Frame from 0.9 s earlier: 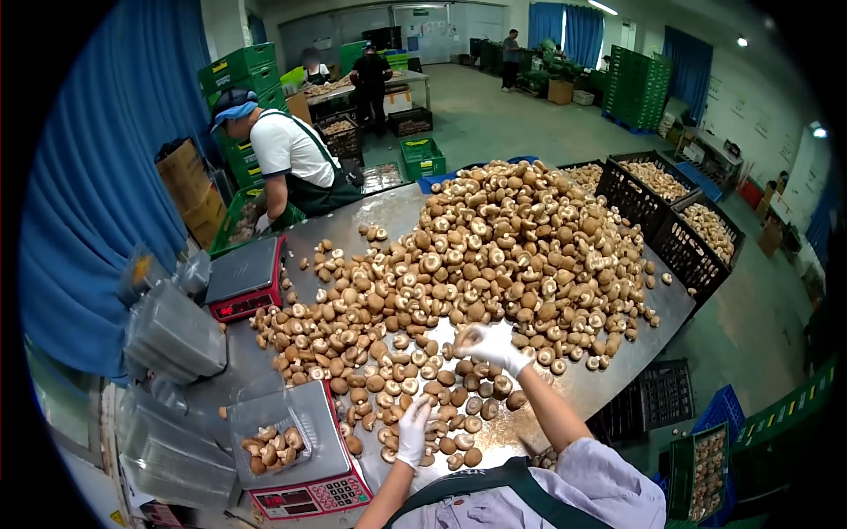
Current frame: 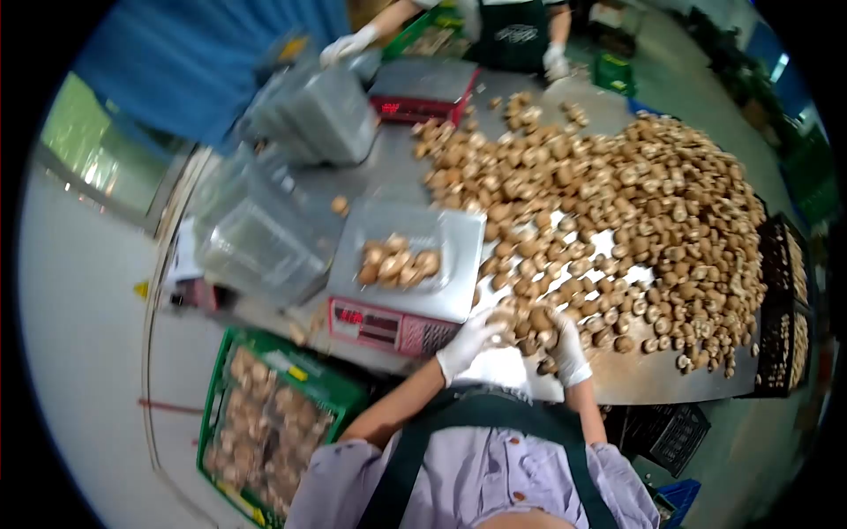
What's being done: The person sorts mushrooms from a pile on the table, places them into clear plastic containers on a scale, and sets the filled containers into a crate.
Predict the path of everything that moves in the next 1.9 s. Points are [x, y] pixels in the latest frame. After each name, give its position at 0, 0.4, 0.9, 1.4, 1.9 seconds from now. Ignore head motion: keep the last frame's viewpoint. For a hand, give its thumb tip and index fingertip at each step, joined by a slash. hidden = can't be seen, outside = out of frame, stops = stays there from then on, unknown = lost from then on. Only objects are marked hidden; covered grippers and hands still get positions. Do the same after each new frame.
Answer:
brown mushroom: [502, 320] [364, 255] [371, 246] stops
brown mushroom: [541, 317] [457, 248] [429, 250] stops
left hand: [504, 322]/[510, 315] [367, 259]/[366, 236] [352, 228]/[351, 214] [342, 206]/[345, 201] [334, 246]/[340, 225]
right hand: [549, 311]/[532, 311] [447, 249]/[447, 232] [474, 225]/[468, 215] [477, 232]/[478, 218] [468, 246]/[469, 235]

